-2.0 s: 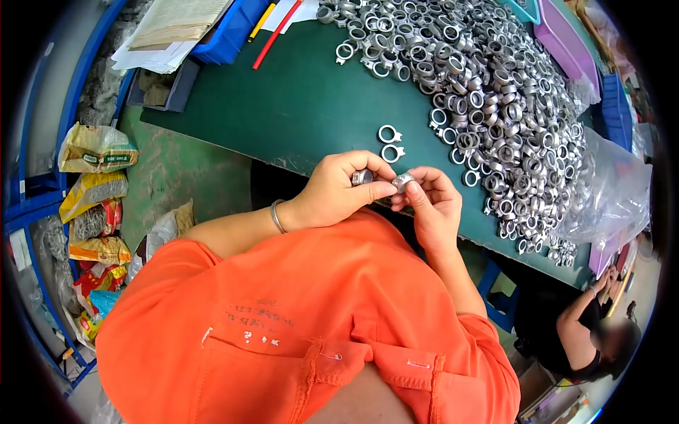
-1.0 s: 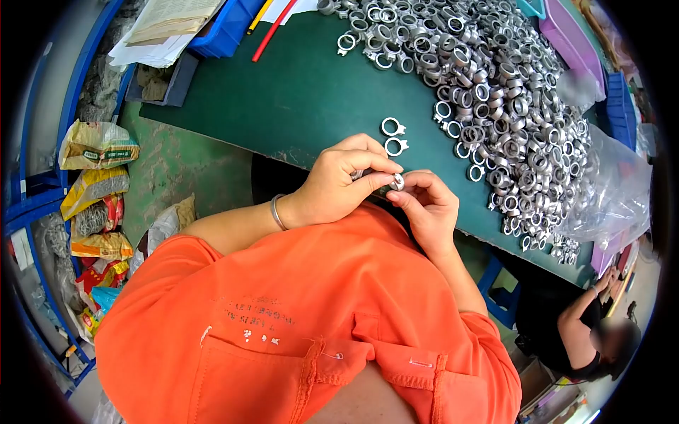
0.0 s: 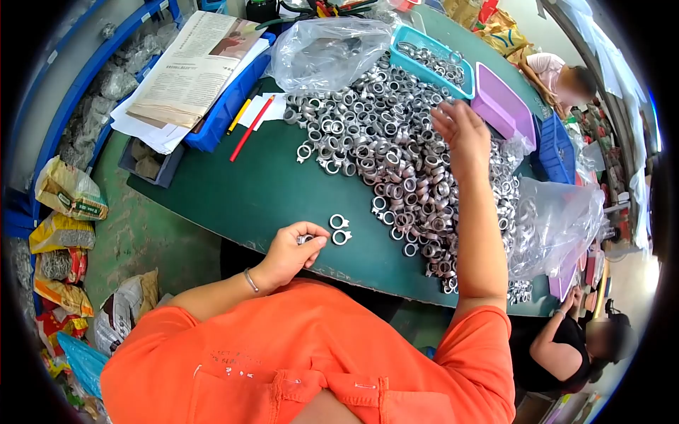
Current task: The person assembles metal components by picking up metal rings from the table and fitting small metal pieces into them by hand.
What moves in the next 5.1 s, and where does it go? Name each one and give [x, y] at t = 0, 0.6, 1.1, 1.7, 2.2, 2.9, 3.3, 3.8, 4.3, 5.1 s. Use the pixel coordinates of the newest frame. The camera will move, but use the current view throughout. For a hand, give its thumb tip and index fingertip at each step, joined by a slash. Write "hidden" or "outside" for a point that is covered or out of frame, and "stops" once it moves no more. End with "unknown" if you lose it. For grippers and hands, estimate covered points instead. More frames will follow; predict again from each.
silver metal ring clamp: [304, 240] [306, 241] [316, 257] [313, 265] [307, 259] [314, 263] [312, 263] [317, 258] [312, 282] hidden
silver metal ring clamp: [341, 237] [342, 241] [347, 255] [339, 250] [325, 250] [335, 258] [332, 259] [326, 259] hidden hidden
silver metal ring clamp: [337, 222] [337, 222] [337, 222] [337, 222] [347, 230] [353, 247] [354, 248] [346, 256] [324, 280] hidden
silver metal ring clamp: [411, 249] [411, 249] [411, 249] [411, 249] [411, 249] [411, 249] [411, 249] [411, 249] [411, 249] [369, 269]
left hand: [324, 239]/[328, 237] [325, 241]/[328, 241] [340, 261]/[341, 260] [327, 242]/[334, 240] [319, 236]/[330, 239] [328, 242]/[343, 246] [329, 247]/[339, 250] [342, 264]/[341, 262] [317, 265]/[337, 263] [317, 270]/[319, 267]
right hand: [456, 104]/[449, 100] [342, 251]/[346, 246] [348, 260]/[354, 253] [347, 261]/[342, 260] [350, 241]/[350, 236] [356, 256]/[353, 250] [356, 259]/[356, 251] [357, 255]/[357, 245] [337, 289]/[332, 283] [373, 277]/[371, 272]

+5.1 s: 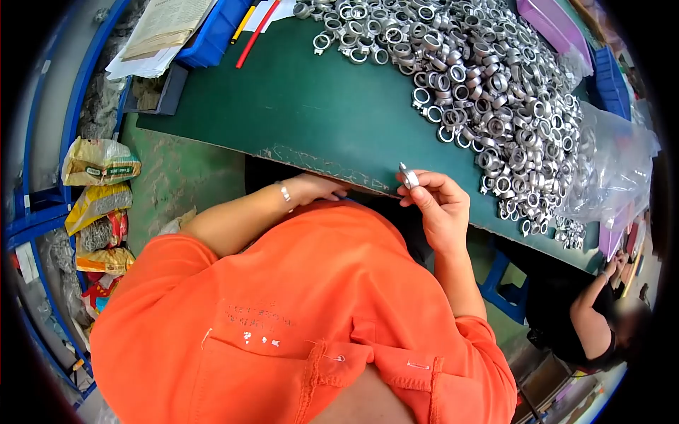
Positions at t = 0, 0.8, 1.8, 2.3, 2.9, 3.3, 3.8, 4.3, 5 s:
silver metal ring clamp: [408, 177] [392, 168] [340, 142] [338, 149] [341, 142] [340, 155] [339, 149] [336, 159] [317, 169]
silver metal ring clamp: [421, 96] [421, 96] [379, 148] [386, 154] [381, 150] [337, 143] [343, 152] [349, 163] hidden
silver metal ring clamp: [433, 113] [433, 113] [433, 113] [433, 113] [433, 113] [395, 128] [382, 154] [386, 162] [336, 166]
left hand: [350, 183]/[354, 180] [389, 182]/[385, 165] [369, 148]/[369, 138] [373, 162]/[369, 155] [362, 146]/[367, 140] [347, 138]/[355, 146] [369, 152]/[369, 157] [371, 171]/[368, 167] [330, 141]/[340, 150]
right hand: [413, 188]/[411, 181] [398, 176]/[406, 163] [377, 157]/[383, 139] [384, 165]/[386, 161] [390, 145]/[390, 130] [408, 144]/[394, 121] [377, 160]/[389, 147] [394, 149]/[382, 140] [305, 42]/[315, 25]

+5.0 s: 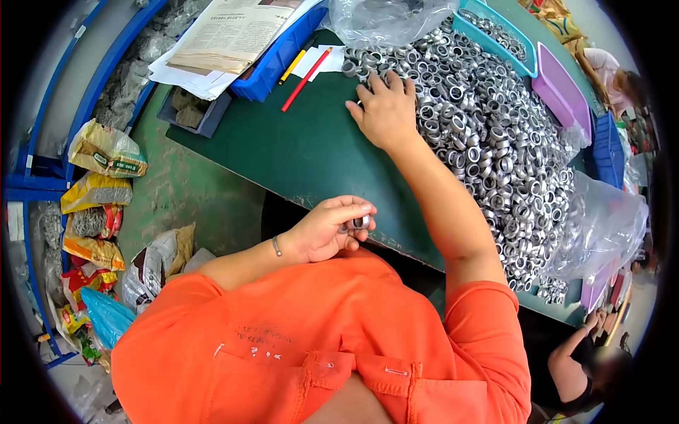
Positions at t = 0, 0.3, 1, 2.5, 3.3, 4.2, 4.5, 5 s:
silver metal ring clamp: [348, 224] [350, 220] hidden [354, 263] hidden hidden hidden hidden
silver metal ring clamp: [361, 222] [360, 216] [383, 230] hidden hidden hidden hidden hidden
silver metal ring clamp: hidden hidden hidden [450, 222] [409, 273] [376, 268] [366, 251] [360, 244]
silver metal ring clamp: hidden hidden hidden [431, 200] [431, 200] [431, 200] [431, 198] [419, 213]
left hand: [364, 202]/[370, 211] [363, 197]/[368, 207] [389, 213]/[387, 218] [375, 238]/[387, 253] [386, 282]/[388, 281] [374, 237]/[393, 252] [380, 252]/[382, 253] [380, 245]/[381, 244]
right hand: [352, 105]/[363, 89] [378, 181]/[383, 162] [403, 214]/[412, 203] [381, 280]/[380, 274] [412, 278]/[413, 271] [387, 283]/[380, 281] [430, 204]/[436, 201] [415, 223]/[421, 221]

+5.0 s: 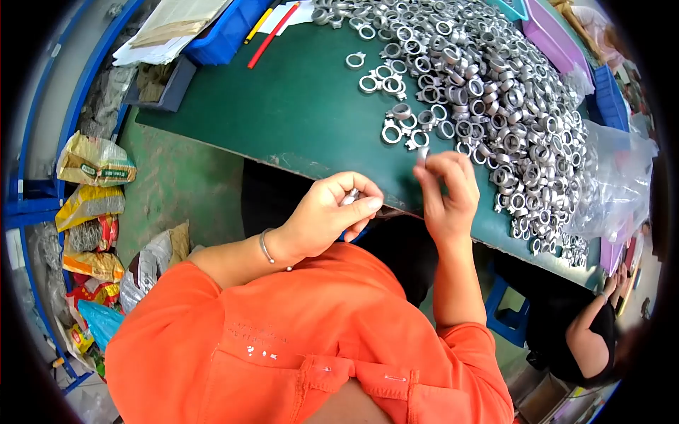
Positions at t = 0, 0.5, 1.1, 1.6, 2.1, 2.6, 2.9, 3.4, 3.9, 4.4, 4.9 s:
silver metal ring clamp: [349, 197] [352, 217] [352, 208] [350, 189] [344, 194] [349, 209] [354, 211] [343, 185] [356, 216] [348, 208] [358, 214]
silver metal ring clamp: [422, 157] [393, 205] [391, 208] [359, 188] [356, 191] [359, 207] [360, 209] [363, 212] [365, 215] [356, 208] [366, 213]
silver metal ring clamp: [419, 139] [419, 139] [419, 139] [422, 152] [392, 200] [394, 206] [385, 197] [378, 202] [372, 206] [365, 211] hidden
silver metal ring clamp: [446, 129] [446, 129] [446, 129] [446, 129] [446, 129] [446, 129] [446, 129] [404, 160] [397, 207] [394, 211] [372, 214]
left hand: [377, 201]/[378, 199] [379, 224]/[383, 218] [380, 216]/[384, 208] [377, 195]/[380, 192] [380, 198]/[385, 189] [383, 220]/[382, 210] [370, 184]/[381, 177] [375, 183]/[377, 186] [384, 221]/[387, 214] [381, 218]/[385, 207] [371, 191]/[383, 199]
right hand: [418, 170]/[425, 166] [392, 219]/[404, 191] [388, 215]/[403, 209] [428, 164]/[427, 151] [392, 213]/[404, 195] [413, 197]/[405, 184] [382, 216]/[385, 203] [408, 171]/[412, 163] [398, 216]/[398, 194] [387, 219]/[403, 200] [393, 158]/[398, 146]

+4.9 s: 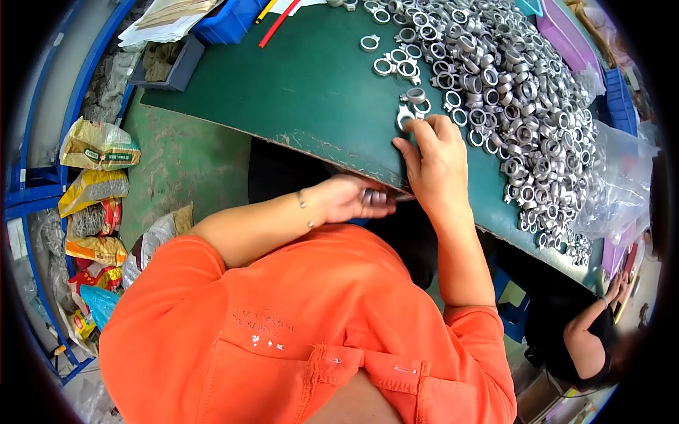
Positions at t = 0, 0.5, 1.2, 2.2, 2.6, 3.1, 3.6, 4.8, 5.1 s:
silver metal ring clamp: [406, 121] [421, 183] [420, 192] [368, 169] [372, 188] [372, 184] [366, 184] [367, 186] [344, 207]
silver metal ring clamp: [415, 95] [415, 95] [415, 95] [412, 167] [411, 186] [407, 188] [388, 185] [375, 184] [351, 200]
silver metal ring clamp: [421, 106] [421, 106] [421, 106] [421, 106] [421, 106] [421, 106] [422, 142] [406, 182] [367, 203]
left hand: [382, 175]/[393, 184] [393, 227]/[387, 224] [397, 189]/[402, 182] [398, 171]/[401, 171] [398, 195]/[402, 188] [399, 189]/[403, 187] [390, 189]/[391, 179] [397, 195]/[400, 188] [370, 176]/[388, 197]
right hand: [407, 142]/[412, 129] [427, 193]/[426, 183] [411, 199]/[427, 207] [401, 178]/[417, 171] [434, 181]/[420, 173] [402, 195]/[418, 186] [426, 152]/[430, 142] [414, 180]/[407, 165] [392, 157]/[388, 138]

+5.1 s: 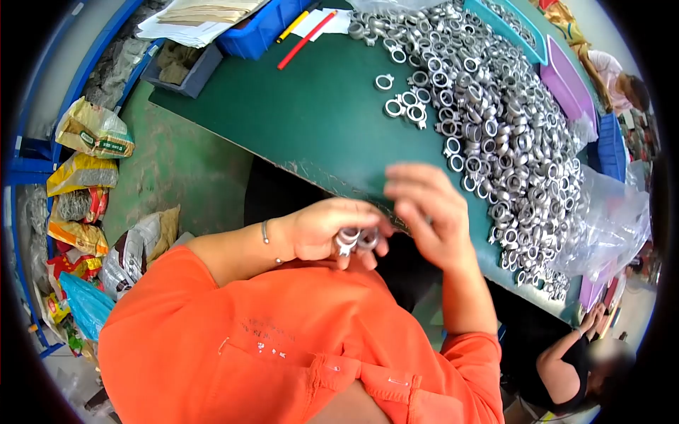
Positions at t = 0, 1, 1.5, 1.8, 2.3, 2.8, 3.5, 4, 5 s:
silver metal ring clamp: hidden hidden [421, 214] [411, 216] [413, 237] [366, 210] [369, 220] [366, 220] [360, 221]
silver metal ring clamp: [394, 107] [394, 107] [394, 107] [394, 107] [394, 107] [406, 204] [400, 227] [386, 228] [367, 221]
silver metal ring clamp: hidden [435, 195] [435, 195] [435, 195] [435, 195] [435, 195] [435, 195] [435, 195] [406, 221]
left hand: [372, 213]/[386, 234] [391, 262]/[394, 254] [406, 220]/[411, 218] [404, 227]/[403, 223] [398, 238]/[406, 235] [388, 212]/[387, 218] [389, 242]/[390, 228] [381, 221]/[398, 208] [391, 237]/[393, 225]
right hand: [396, 200]/[395, 182] [427, 206]/[440, 202] [415, 223]/[438, 215] [413, 233]/[422, 235] [418, 232]/[414, 223] [401, 219]/[406, 208] [397, 234]/[408, 234] [402, 243]/[402, 239] [396, 235]/[421, 226]

